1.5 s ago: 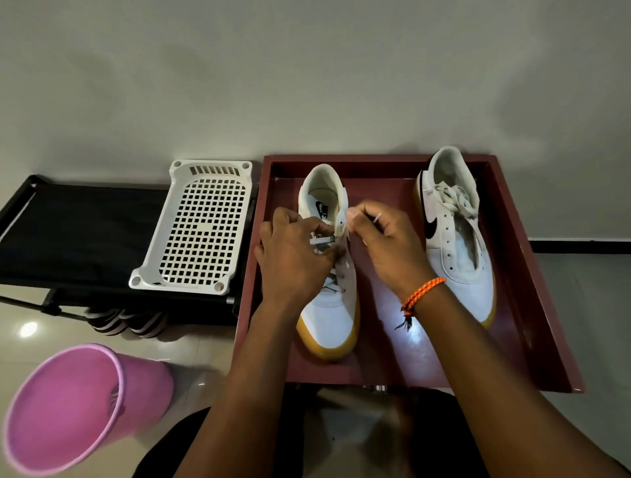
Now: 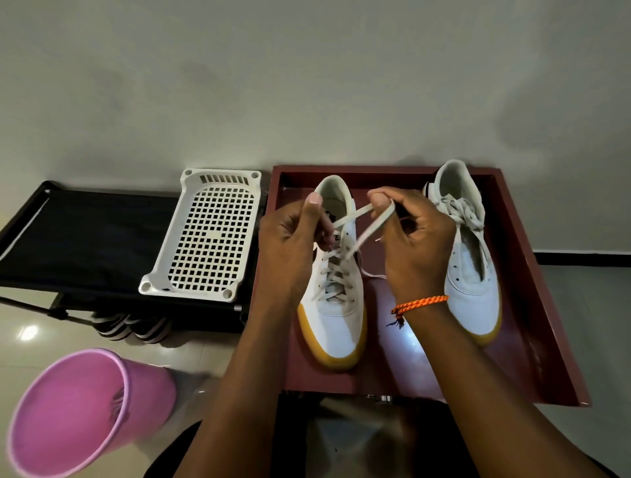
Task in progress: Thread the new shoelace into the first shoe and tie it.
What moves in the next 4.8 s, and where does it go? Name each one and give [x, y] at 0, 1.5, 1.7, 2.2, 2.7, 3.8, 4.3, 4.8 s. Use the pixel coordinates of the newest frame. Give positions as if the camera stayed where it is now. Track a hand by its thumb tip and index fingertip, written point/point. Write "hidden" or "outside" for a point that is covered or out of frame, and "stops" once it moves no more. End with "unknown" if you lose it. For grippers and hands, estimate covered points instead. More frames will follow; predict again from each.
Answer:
white shoelace: [345, 241] [337, 252] [340, 254] [340, 256] [343, 257] [357, 241] [352, 251] [359, 235]
left hand: [313, 195]/[330, 234] [329, 229]/[331, 233] [332, 232]/[332, 234] [331, 231]/[333, 237] [335, 232]/[340, 240] [355, 245]/[345, 238] [357, 247]/[343, 233] [357, 249]/[340, 236]
right hand: [381, 194]/[376, 192] [360, 241]/[337, 224] [362, 239]/[343, 229] [361, 241]/[347, 214] [354, 241]/[342, 215] [389, 198]/[389, 199] [369, 221]/[365, 229] [432, 179]/[427, 186]

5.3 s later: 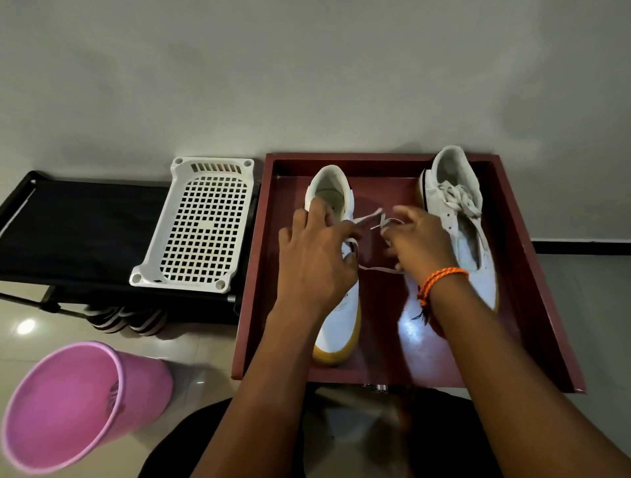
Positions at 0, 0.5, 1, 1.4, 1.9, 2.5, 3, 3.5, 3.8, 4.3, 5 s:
white sneaker with gum sole: [337, 276] [324, 270] stops
white shoelace: [360, 232] [329, 246] [324, 238] [329, 242] [327, 251] [325, 247] [324, 249] [324, 249] [323, 249] [327, 246] [322, 241]
left hand: [350, 252]/[354, 233] [332, 208]/[335, 203] [316, 203]/[324, 207] [307, 200]/[316, 210] [326, 232]/[338, 246] [293, 216]/[304, 218] [301, 226]/[312, 227] [308, 224]/[314, 229] [293, 212]/[300, 215] [317, 218]/[315, 227] [272, 193]/[278, 195]
right hand: [385, 230]/[386, 210] [333, 232]/[324, 231] [339, 223]/[323, 209] [365, 263]/[371, 284] [327, 214]/[327, 216] [339, 212]/[335, 211] [331, 226]/[325, 228] [330, 229]/[324, 229] [335, 229]/[335, 227] [333, 234]/[335, 227] [334, 232]/[337, 221]

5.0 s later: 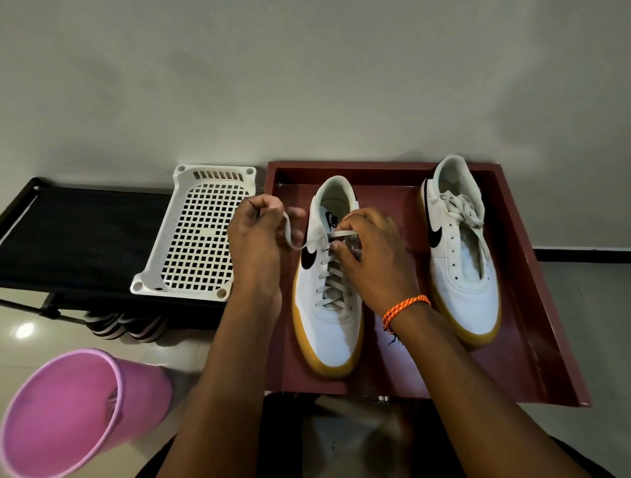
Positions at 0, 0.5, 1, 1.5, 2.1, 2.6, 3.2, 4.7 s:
white shoelace: [325, 250] [328, 251] [331, 252] [334, 255] [331, 255] [333, 261] [341, 277] [324, 191]
left hand: [276, 202]/[282, 205] [299, 210]/[312, 216] [300, 208]/[299, 218] [304, 225]/[312, 237] [300, 230]/[305, 241] [312, 196]/[323, 216] [347, 88]/[366, 94] [316, 203]/[335, 196]
right hand: [338, 242]/[340, 230] [338, 242]/[340, 229] [338, 243]/[340, 235] [333, 249]/[349, 210] [356, 227]/[352, 244] [359, 197]/[353, 215] [398, 74]/[377, 103] [364, 39]/[405, 18]

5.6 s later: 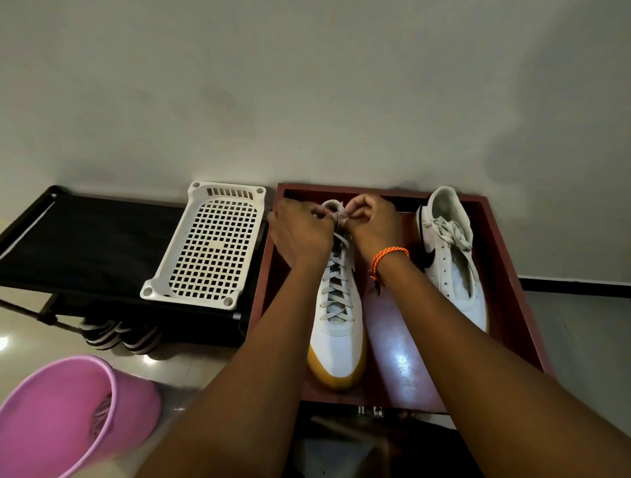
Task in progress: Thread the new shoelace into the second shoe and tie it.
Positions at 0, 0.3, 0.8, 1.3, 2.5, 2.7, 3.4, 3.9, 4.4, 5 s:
white sneaker with gum sole: [337, 299] [337, 299] [319, 280] [307, 269] stops
white sneaker with gum sole: [455, 268] [455, 268] [455, 268] [455, 268] [417, 281] stops
white shoelace: [337, 261] [335, 255] [312, 244] stops
white shoelace: [452, 235] [452, 235] [452, 235] [452, 235] [407, 240] [420, 237] [425, 246] [368, 357] [463, 287] [436, 282]
left hand: [331, 212]/[329, 211] [310, 226]/[325, 214] [315, 254]/[323, 250] [401, 250]/[414, 248] [395, 246]/[403, 228] [390, 234]/[393, 229] [424, 240]/[426, 254] [410, 267]/[413, 282] [384, 271]/[392, 293] [401, 281]/[411, 300]
right hand: [343, 224]/[348, 217] [360, 231]/[347, 228] [303, 284]/[319, 284] [412, 276]/[405, 272] [420, 251]/[415, 244] [452, 225]/[449, 225] [436, 246]/[420, 249] [458, 275]/[449, 226] [549, 292]/[527, 285] [462, 264]/[443, 252]

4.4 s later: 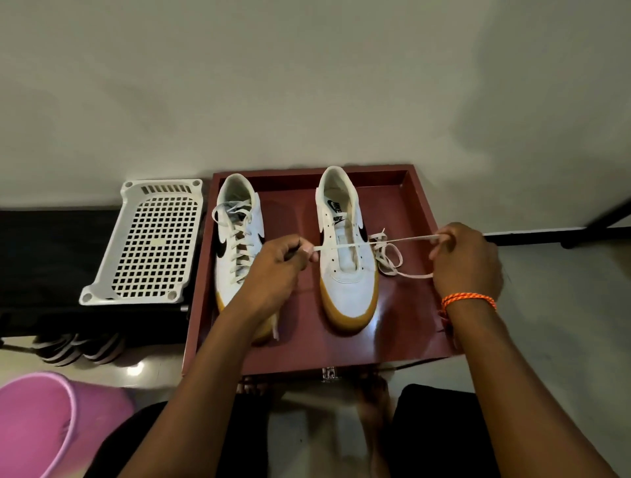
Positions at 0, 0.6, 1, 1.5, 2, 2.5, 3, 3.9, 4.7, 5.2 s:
white shoelace: [380, 248] [355, 247] [342, 250] [356, 258] [361, 262] [400, 265] [399, 266] [398, 265] [355, 267] [351, 267]
left hand: [305, 244]/[313, 263] [323, 251]/[331, 266] [325, 246]/[333, 256] [328, 254]/[332, 248] [323, 263]/[326, 267] [330, 288]/[327, 275] [331, 289]/[329, 276] [333, 275]/[326, 273] [319, 234]/[324, 242] [323, 228]/[330, 241]
right hand: [450, 243]/[435, 239] [373, 227]/[355, 219] [348, 239]/[333, 228] [342, 257]/[340, 255] [353, 262]/[346, 261] [349, 270]/[344, 275] [349, 270]/[340, 275] [343, 276]/[340, 283] [339, 279]/[349, 264] [344, 279]/[351, 264]

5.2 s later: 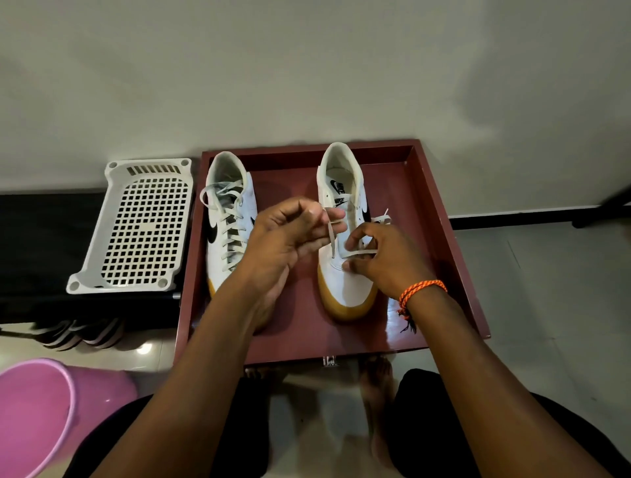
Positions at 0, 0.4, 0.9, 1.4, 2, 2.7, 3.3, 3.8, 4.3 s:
white shoelace: [350, 252] [347, 252] [342, 250] [304, 262] [349, 248] [337, 211] [321, 218] [316, 221] [338, 245]
left hand: [318, 211]/[326, 224] [320, 219]/[320, 235] [320, 214]/[324, 226] [303, 218]/[311, 225] [297, 235]/[303, 239] [289, 198]/[305, 207] [302, 212]/[312, 192] [294, 207]/[298, 196] [331, 224]/[349, 209]
right hand: [342, 265]/[349, 249] [344, 266]/[350, 249] [343, 265]/[350, 249] [343, 265]/[350, 251] [374, 230]/[363, 231] [386, 194]/[375, 177] [404, 242]/[386, 243] [367, 220]/[359, 243] [347, 236]/[349, 260]

